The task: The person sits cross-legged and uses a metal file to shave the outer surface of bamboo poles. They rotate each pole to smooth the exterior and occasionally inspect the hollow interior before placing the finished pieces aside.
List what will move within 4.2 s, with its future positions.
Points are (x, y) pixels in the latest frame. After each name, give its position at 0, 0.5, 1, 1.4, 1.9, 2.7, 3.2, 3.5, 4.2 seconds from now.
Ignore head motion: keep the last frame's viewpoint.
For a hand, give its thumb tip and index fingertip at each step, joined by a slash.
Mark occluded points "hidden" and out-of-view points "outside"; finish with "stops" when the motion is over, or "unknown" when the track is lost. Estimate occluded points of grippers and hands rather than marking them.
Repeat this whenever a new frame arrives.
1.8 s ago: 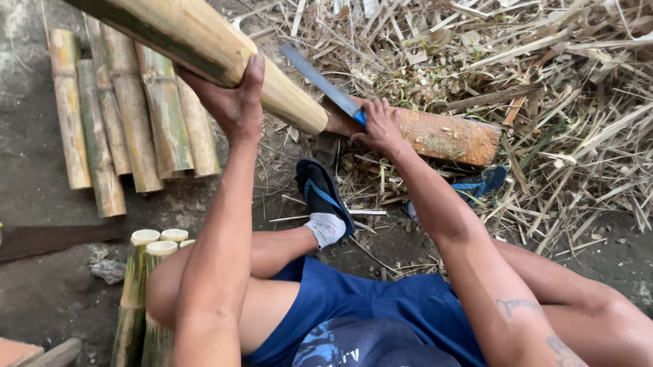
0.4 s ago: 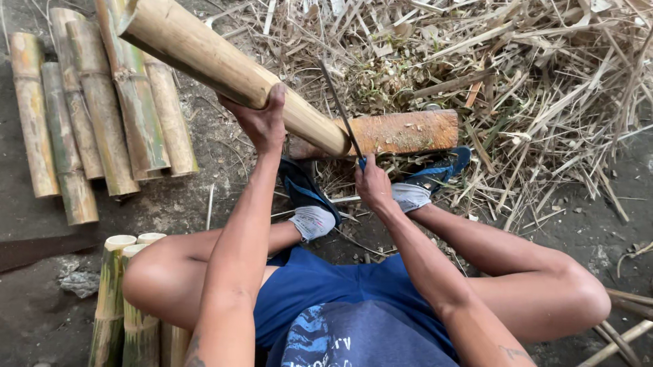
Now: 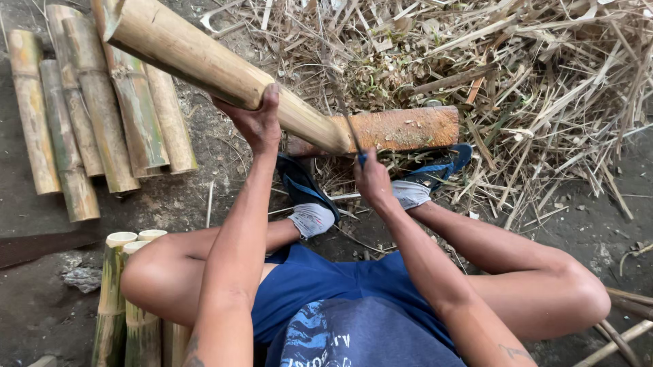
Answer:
long green and tan bamboo pole: (229, 77) (230, 80) (229, 82) (223, 92) (224, 89) (232, 89) (236, 93) (225, 97) (230, 86)
long metal blade with blue handle: (345, 112) (351, 81) (342, 111) (348, 122) (333, 107) (344, 104) (353, 121) (355, 125) (342, 80)
left hand: (275, 93)/(207, 86) (274, 100)/(208, 85) (276, 105)/(210, 86) (269, 110)/(208, 86) (272, 108)/(205, 88) (276, 113)/(219, 89) (278, 118)/(238, 87) (265, 111)/(201, 93) (275, 104)/(211, 83)

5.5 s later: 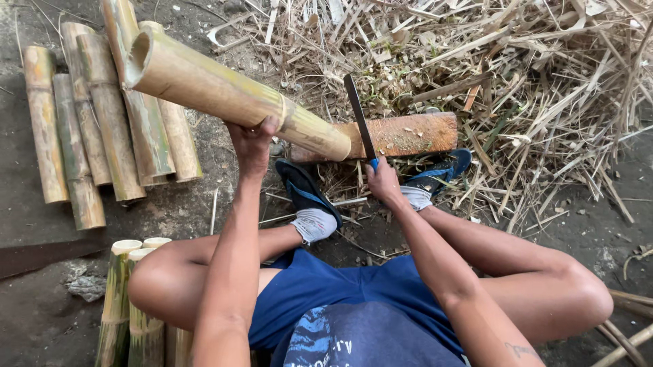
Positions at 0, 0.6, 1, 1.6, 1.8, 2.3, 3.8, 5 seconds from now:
long metal blade with blue handle: (361, 122) (343, 108) (357, 93) (355, 119) (361, 90) (356, 98) (351, 121) (356, 133)
left hand: (277, 123)/(230, 94) (285, 117)/(227, 98) (288, 119)/(229, 100) (292, 120)/(229, 100) (287, 124)/(238, 99) (290, 124)/(238, 100) (290, 118)/(227, 101) (277, 120)/(217, 102)
right hand: (366, 164)/(376, 162) (355, 158)/(364, 154) (363, 155)/(371, 152) (361, 157)/(371, 155) (369, 151)/(379, 147) (366, 156)/(376, 153) (361, 165)/(368, 160) (363, 176)/(372, 171)

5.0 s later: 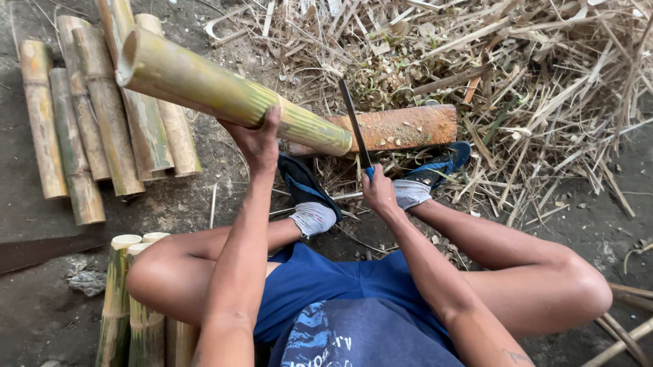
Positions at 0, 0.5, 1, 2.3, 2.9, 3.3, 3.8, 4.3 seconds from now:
long metal blade with blue handle: (356, 128) (352, 119) (354, 122) (354, 126) (346, 123) (348, 95) (351, 95) (351, 102)
left hand: (277, 114)/(217, 97) (283, 113)/(218, 96) (282, 116)/(214, 102) (277, 122)/(226, 103) (283, 122)/(224, 100) (284, 122)/(223, 105) (291, 122)/(231, 97) (297, 122)/(239, 96)
right hand: (364, 172)/(373, 167) (361, 162)/(371, 157) (362, 163)/(371, 159) (362, 172)/(371, 171) (358, 163)/(366, 154) (358, 159)/(368, 152) stops

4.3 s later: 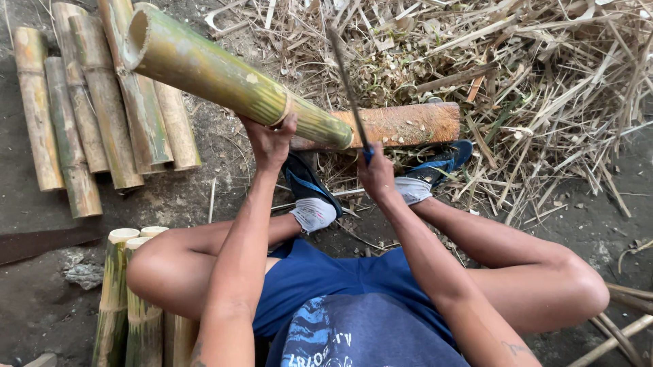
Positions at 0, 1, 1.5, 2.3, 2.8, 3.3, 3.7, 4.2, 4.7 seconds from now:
long metal blade with blue handle: (350, 97) (350, 98) (347, 103) (349, 90) (353, 129) (339, 112) (345, 101) (344, 95) (346, 118)
left hand: (296, 118)/(237, 91) (284, 119)/(228, 99) (288, 121)/(231, 100) (282, 123)/(238, 96) (283, 121)/(221, 97) (279, 114)/(230, 89) (279, 114)/(241, 90) (275, 119)/(250, 89) (281, 122)/(243, 88)
right hand: (361, 153)/(370, 150) (362, 151)/(372, 147) (358, 155)/(369, 152) (361, 155)/(368, 149) (358, 173)/(368, 169) (356, 155)/(363, 153) (358, 156)/(366, 152) (358, 150)/(366, 147) (357, 159)/(367, 156)

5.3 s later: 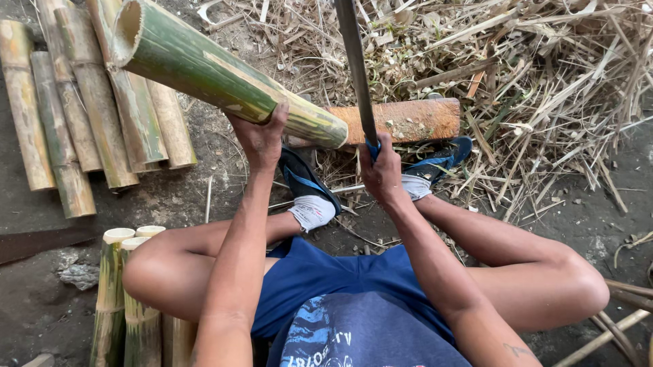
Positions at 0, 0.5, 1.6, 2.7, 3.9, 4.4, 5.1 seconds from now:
long green and tan bamboo pole: (233, 86) (230, 91) (240, 89) (235, 88) (239, 89) (247, 80) (238, 92)
long metal blade with blue handle: (359, 76) (349, 84) (353, 114) (347, 99) (358, 94) (350, 106) (354, 94)
left hand: (285, 110)/(230, 85) (280, 112)/(223, 90) (287, 122)/(240, 88) (289, 115)/(231, 90) (287, 125)/(243, 89) (305, 110)/(244, 95) (295, 114)/(227, 97)
right hand: (363, 147)/(373, 141) (359, 150)/(368, 146) (361, 158)/(370, 156) (358, 150)/(367, 147) (367, 150)/(376, 149) (360, 156)/(369, 152) (364, 151)/(374, 144)

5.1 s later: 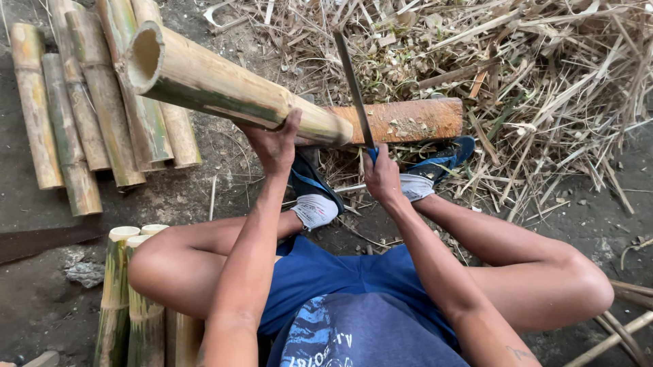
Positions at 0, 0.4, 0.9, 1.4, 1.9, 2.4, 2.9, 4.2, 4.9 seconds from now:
long green and tan bamboo pole: (241, 95) (246, 91) (248, 97) (247, 101) (244, 95) (244, 102) (245, 104) (291, 197) (284, 104)
long metal blade with blue handle: (355, 98) (346, 96) (361, 100) (357, 114) (346, 108) (359, 106) (350, 115) (370, 169) (372, 160)
left hand: (297, 116)/(231, 100) (305, 112)/(239, 98) (304, 118)/(236, 102) (302, 124)/(243, 101) (298, 127)/(259, 99) (292, 131)/(266, 97) (289, 131)/(261, 101) (319, 199)/(303, 156) (320, 133)/(260, 87)
right hand: (365, 154)/(375, 147) (356, 147)/(364, 145) (366, 147)/(377, 144) (365, 155)/(375, 152) (361, 156)/(371, 152) (367, 151)/(377, 146) (362, 161)/(372, 158) (371, 205)/(380, 202) (373, 199)/(381, 195)

